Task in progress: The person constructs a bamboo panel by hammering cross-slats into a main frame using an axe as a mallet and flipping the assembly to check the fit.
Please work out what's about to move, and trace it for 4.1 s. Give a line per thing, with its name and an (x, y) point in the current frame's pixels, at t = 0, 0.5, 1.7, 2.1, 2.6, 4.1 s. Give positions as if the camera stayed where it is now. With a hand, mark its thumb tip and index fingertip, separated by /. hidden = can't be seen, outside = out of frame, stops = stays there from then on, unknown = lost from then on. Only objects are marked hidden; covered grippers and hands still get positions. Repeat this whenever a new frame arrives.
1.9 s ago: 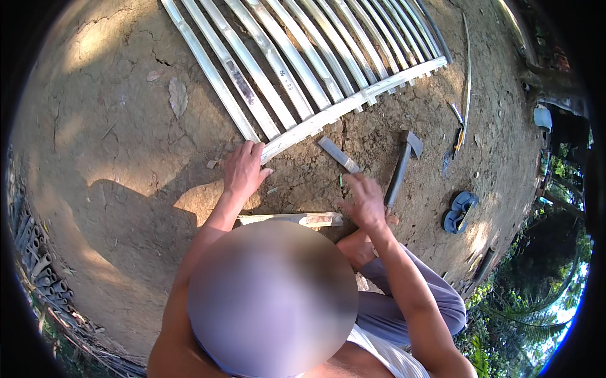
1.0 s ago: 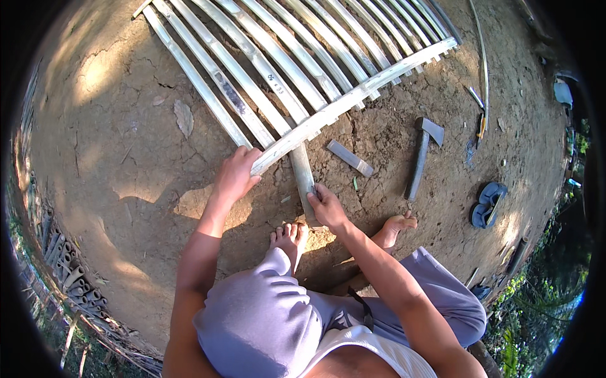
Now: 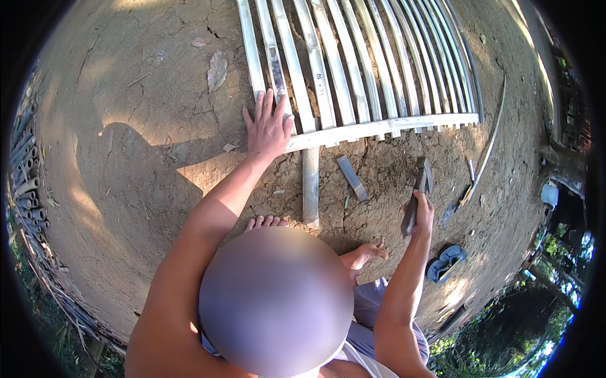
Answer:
slatted bamboo panel: (360, 57) (353, 50) (353, 52) (360, 48) (360, 54) (347, 69)
axe with dark handle: (419, 187) (348, 159) (398, 183) (309, 165) (402, 185) (407, 183)
left hand: (290, 119)/(282, 95) (287, 116)/(283, 94) (282, 132)/(282, 119) (271, 122)/(264, 103) (293, 151)/(293, 132) (275, 164)/(262, 144)
right hand: (415, 192)/(414, 194) (328, 187)/(349, 164) (380, 201)/(396, 194) (312, 195)/(323, 178) (348, 190)/(368, 178) (383, 195)/(404, 194)

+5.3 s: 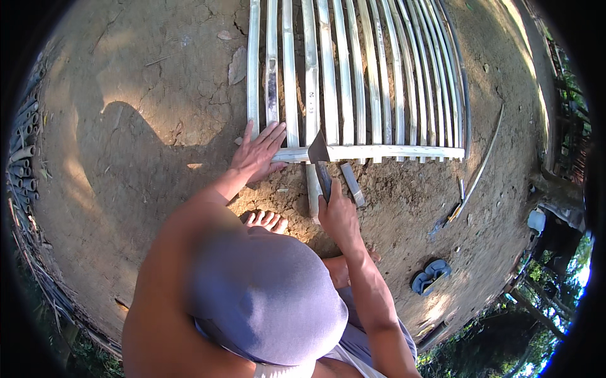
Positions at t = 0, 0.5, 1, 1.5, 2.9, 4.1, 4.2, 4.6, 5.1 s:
slatted bamboo panel: (358, 68) (350, 77) (372, 74) (358, 74) (350, 66) (348, 62) (348, 65) (349, 73) (354, 73)
axe with dark handle: (322, 170) (325, 173) (395, 203) (396, 197) (331, 155) (325, 177) (352, 189) (396, 198) (396, 198)
short round bamboo piece: (312, 183) (312, 183) (312, 183) (314, 174) (319, 183) (319, 183) (319, 183) (319, 183) (322, 171)
left hand: (286, 164)/(283, 130) (280, 164)/(279, 129) (291, 168)/(299, 143) (265, 156)/(281, 134) (274, 150)/(281, 132) (270, 151)/(278, 133) (270, 154)/(277, 135) (281, 154)/(295, 134) (273, 151)/(287, 131)
right hand: (324, 197)/(338, 179) (316, 196)/(332, 179) (381, 210)/(392, 209) (307, 203)/(326, 185) (337, 189)/(350, 165) (326, 205)/(338, 183) (338, 212)/(357, 198) (344, 204)/(359, 191) (310, 195)/(327, 177)

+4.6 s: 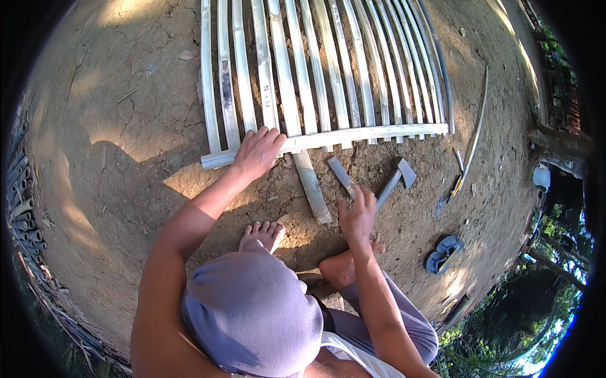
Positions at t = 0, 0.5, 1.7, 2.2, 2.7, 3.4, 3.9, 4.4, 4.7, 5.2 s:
slatted bamboo panel: (322, 64) (327, 64) (317, 63) (311, 68) (313, 62) (299, 58) (300, 70) (299, 70) (297, 73) (296, 59)
axe with dark handle: (393, 183) (393, 183) (331, 139) (332, 137) (328, 166) (359, 122) (375, 101) (352, 118) (337, 148) (355, 142)
short round bamboo piece: (309, 182) (312, 170) (308, 177) stops
left hand: (269, 160)/(279, 138) (260, 159)/(271, 136) (278, 156)/(280, 138) (271, 153)/(275, 139) (273, 153)/(278, 138) (253, 148)/(253, 132) (260, 153)/(261, 139) (260, 154)/(260, 139) (257, 152)/(256, 137) (245, 147)/(243, 129)
right hand: (341, 199)/(355, 183) (306, 196)/(320, 175) (345, 158)/(355, 149) (340, 174)/(352, 154) (325, 193)/(338, 174) (349, 164)/(365, 145) (356, 151)/(377, 126) (334, 159)/(358, 132) (332, 182)/(349, 160) (342, 178)/(355, 164)

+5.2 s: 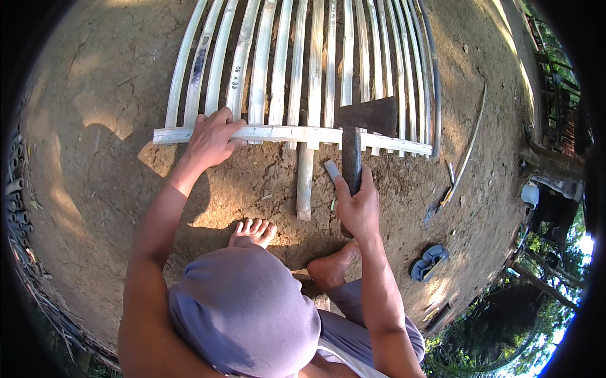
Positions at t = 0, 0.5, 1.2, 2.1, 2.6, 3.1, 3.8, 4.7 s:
slatted bamboo panel: (301, 60) (298, 60) (295, 63) (290, 61) (282, 69) (271, 77) (280, 65) (264, 52)
axe with dark handle: (353, 147) (333, 132) (323, 151) (331, 155) (331, 153) (403, 113) (326, 165) (356, 161)
left hand: (242, 144)/(242, 125) (243, 139)/(240, 123) (238, 141)/(235, 125) (229, 136)/(227, 121) (220, 142)/(218, 128) (213, 142)/(207, 127) (216, 141)/(210, 122) (243, 135)/(254, 119)
right hand: (338, 181)/(351, 169) (328, 165)/(343, 152) (319, 180)/(334, 164) (339, 178)/(350, 160) (326, 186)/(337, 175) (373, 150)/(390, 134) (323, 195)/(337, 181) (341, 192)/(351, 183)

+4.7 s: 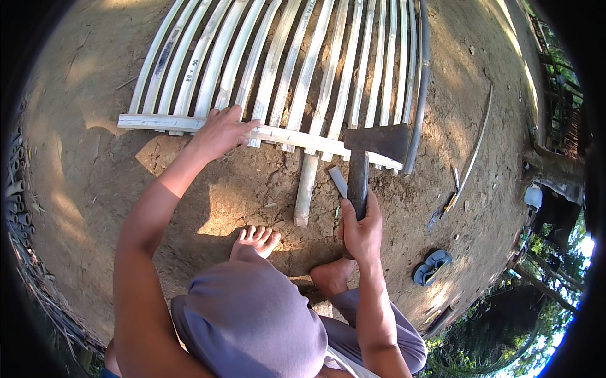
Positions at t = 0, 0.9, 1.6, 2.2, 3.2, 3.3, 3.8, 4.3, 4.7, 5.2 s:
slatted bamboo panel: (265, 55) (273, 58) (267, 58) (266, 58) (254, 63) (254, 64) (256, 75) (258, 79) (254, 64) (237, 67)
axe with dark handle: (361, 170) (365, 152) (364, 176) (335, 173) (366, 160) (383, 144) (432, 125) (423, 148) (367, 174) (446, 145)
left hand: (244, 141)/(256, 124) (249, 135)/(259, 121) (223, 133)/(234, 115) (230, 130)/(240, 115) (198, 133)/(212, 115) (198, 135)/(213, 117) (203, 139)/(218, 120) (207, 141)/(220, 124) (200, 137)/(212, 119) (177, 125)/(192, 108)
right hand: (345, 202)/(355, 191) (335, 177)/(355, 165) (352, 203)/(359, 195) (342, 201)/(355, 187) (353, 193)/(365, 183) (366, 182)/(379, 169) (383, 160)/(402, 147) (360, 180)/(392, 164) (351, 206)/(364, 193) (417, 188)/(429, 171)

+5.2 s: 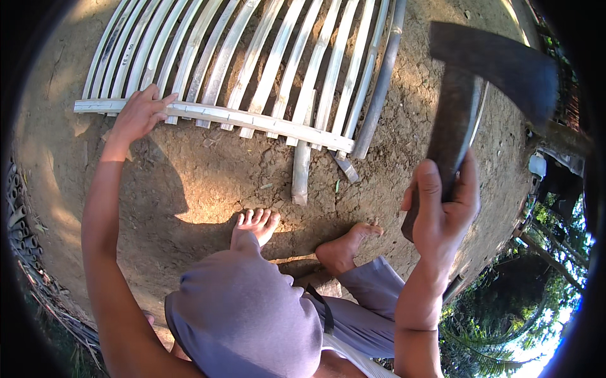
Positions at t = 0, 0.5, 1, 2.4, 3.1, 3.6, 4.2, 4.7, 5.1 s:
slatted bamboo panel: (218, 45) (219, 50) (220, 32) (224, 27) (228, 32) (226, 38) (223, 40) (221, 36) (225, 42)
axe with dark handle: (457, 112) (343, 116) (313, 167) (308, 150) (403, 132) (372, 134) (361, 146) (371, 159) (345, 184)
left hand: (162, 115)/(175, 95) (167, 119)/(178, 100) (178, 120)/(184, 94) (241, 128)/(240, 111) (243, 129)/(241, 113) (241, 127)/(238, 110) (231, 125)/(229, 108) (234, 127)/(230, 111) (229, 125)/(226, 108)
right hand: (427, 161)/(438, 141) (335, 164)/(351, 144) (308, 203)/(323, 185) (311, 182)/(325, 164) (375, 168)/(389, 153) (361, 185)/(379, 162) (339, 186)/(347, 177) (351, 192)/(358, 181) (320, 204)/(339, 194)

